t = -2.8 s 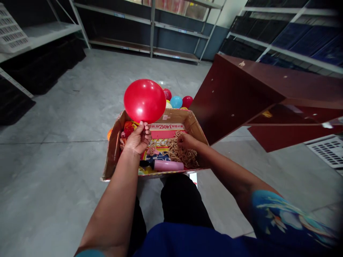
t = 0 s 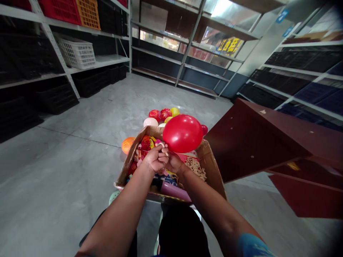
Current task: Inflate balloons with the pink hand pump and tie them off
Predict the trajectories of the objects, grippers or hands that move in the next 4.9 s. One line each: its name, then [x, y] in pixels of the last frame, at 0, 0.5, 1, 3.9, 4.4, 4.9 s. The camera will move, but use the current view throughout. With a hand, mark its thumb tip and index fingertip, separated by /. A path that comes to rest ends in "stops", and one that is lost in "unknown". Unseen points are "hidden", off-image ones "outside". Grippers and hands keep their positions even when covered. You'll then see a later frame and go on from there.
plain red balloon: [183, 133] [181, 131] [181, 137] [167, 129] [168, 131] [172, 130]
short beige string: [164, 148] [166, 153] [164, 156] [169, 151] [169, 152] [172, 152]
left hand: [165, 145]/[164, 146] [167, 147]/[165, 150] [160, 147]/[162, 152] [171, 147]/[169, 153] [169, 150]/[168, 155] unknown
right hand: [161, 151]/[159, 152] [165, 150]/[168, 151] [165, 155]/[166, 157] [171, 150]/[170, 150] [170, 152]/[170, 150] [173, 149]/[174, 152]

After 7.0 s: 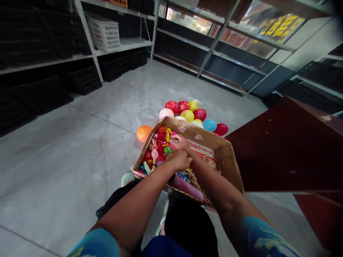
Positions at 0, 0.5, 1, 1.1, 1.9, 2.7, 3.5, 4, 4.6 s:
red Hello Kitty balloon: hidden hidden [178, 142] [184, 145] [162, 134] [162, 135] [166, 145] [164, 141] [146, 117]
pink hand pump: [185, 186] [185, 186] [185, 186] [185, 186] [196, 181] [206, 179] [197, 171] [193, 166] [197, 176]
right hand: [177, 136]/[179, 134] [171, 131]/[169, 132] unknown

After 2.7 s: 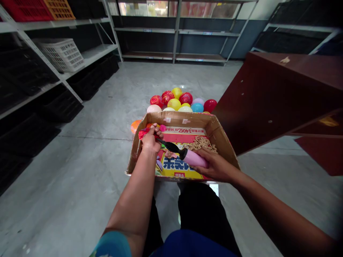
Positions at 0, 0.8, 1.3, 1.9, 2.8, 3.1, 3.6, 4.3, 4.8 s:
red Hello Kitty balloon: [143, 133] [151, 141] [145, 138] [119, 123] [115, 122] [126, 119] [110, 123] [115, 121] [119, 119]
pink hand pump: [192, 158] [184, 153] [179, 151] [188, 158] [189, 158] [176, 152] [188, 158] [185, 156] [180, 153]
left hand: [155, 125]/[156, 125] [163, 128]/[164, 131] [148, 123]/[156, 134] [141, 121]/[143, 130] [138, 119]/[141, 129] [148, 120]/[150, 130] [137, 119]/[140, 128] [142, 119]/[144, 129] [146, 120]/[149, 130]
right hand: [196, 168]/[189, 154] [187, 163]/[186, 149] [183, 160]/[182, 146] [196, 171]/[193, 159] [198, 169]/[191, 159] [184, 166]/[180, 155] [198, 169]/[189, 157] [194, 168]/[188, 159] [188, 166]/[183, 156]

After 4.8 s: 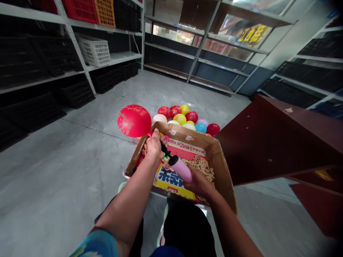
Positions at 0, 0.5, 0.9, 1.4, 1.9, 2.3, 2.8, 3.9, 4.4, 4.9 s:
red Hello Kitty balloon: [135, 121] [125, 120] [135, 119] [122, 121] [131, 120] [119, 120] [134, 119] [123, 121] [138, 119] [121, 124]
pink hand pump: [180, 168] [189, 176] [178, 166] [188, 175] [175, 163] [190, 175] [177, 165] [191, 174] [179, 166] [191, 175]
left hand: [158, 128]/[158, 138] [152, 127]/[152, 135] [159, 128]/[158, 138] [151, 125]/[150, 135] [158, 128]/[158, 138] [150, 124]/[150, 135] [161, 128]/[160, 139] [153, 125]/[154, 137] [162, 130]/[164, 141] [152, 126]/[154, 136]
right hand: [185, 183]/[182, 172] [196, 190]/[189, 176] [181, 181]/[178, 169] [194, 189]/[188, 174] [181, 178]/[178, 166] [196, 189]/[190, 176] [182, 181]/[180, 170] [197, 188]/[190, 176] [184, 180]/[181, 169] [197, 188]/[190, 176]

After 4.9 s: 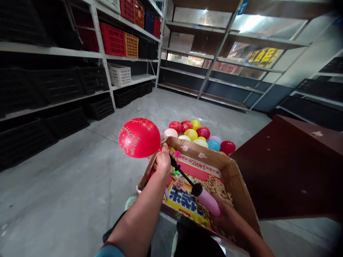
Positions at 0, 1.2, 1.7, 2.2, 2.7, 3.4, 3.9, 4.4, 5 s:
red Hello Kitty balloon: [139, 138] [153, 134] [138, 140] [146, 133] [142, 138] [144, 137] [198, 143] [216, 156] [211, 146]
pink hand pump: [206, 198] [192, 186] [204, 199] [194, 189] [193, 188] [195, 188] [201, 214] stops
left hand: [167, 142]/[168, 152] [175, 146]/[176, 157] [168, 142]/[168, 152] stops
right hand: [213, 216]/[204, 199] [197, 205]/[193, 192] [212, 217]/[202, 200] [202, 207]/[196, 194] [199, 206]/[194, 191] [181, 187]/[179, 183] [186, 176]/[180, 173] [193, 170]/[190, 169] [203, 176]/[198, 171]

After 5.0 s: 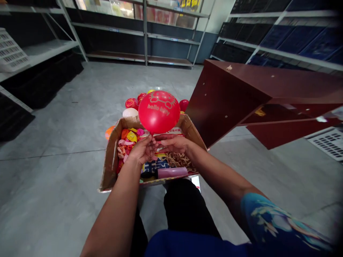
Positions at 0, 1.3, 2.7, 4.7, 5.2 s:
red Hello Kitty balloon: [159, 112] [150, 131] hidden [162, 127] [167, 119]
short beige string: hidden [158, 136] [157, 139] [149, 138] [153, 145]
right hand: [161, 143]/[157, 140] [158, 129]/[160, 130] [147, 125]/[139, 112] unknown

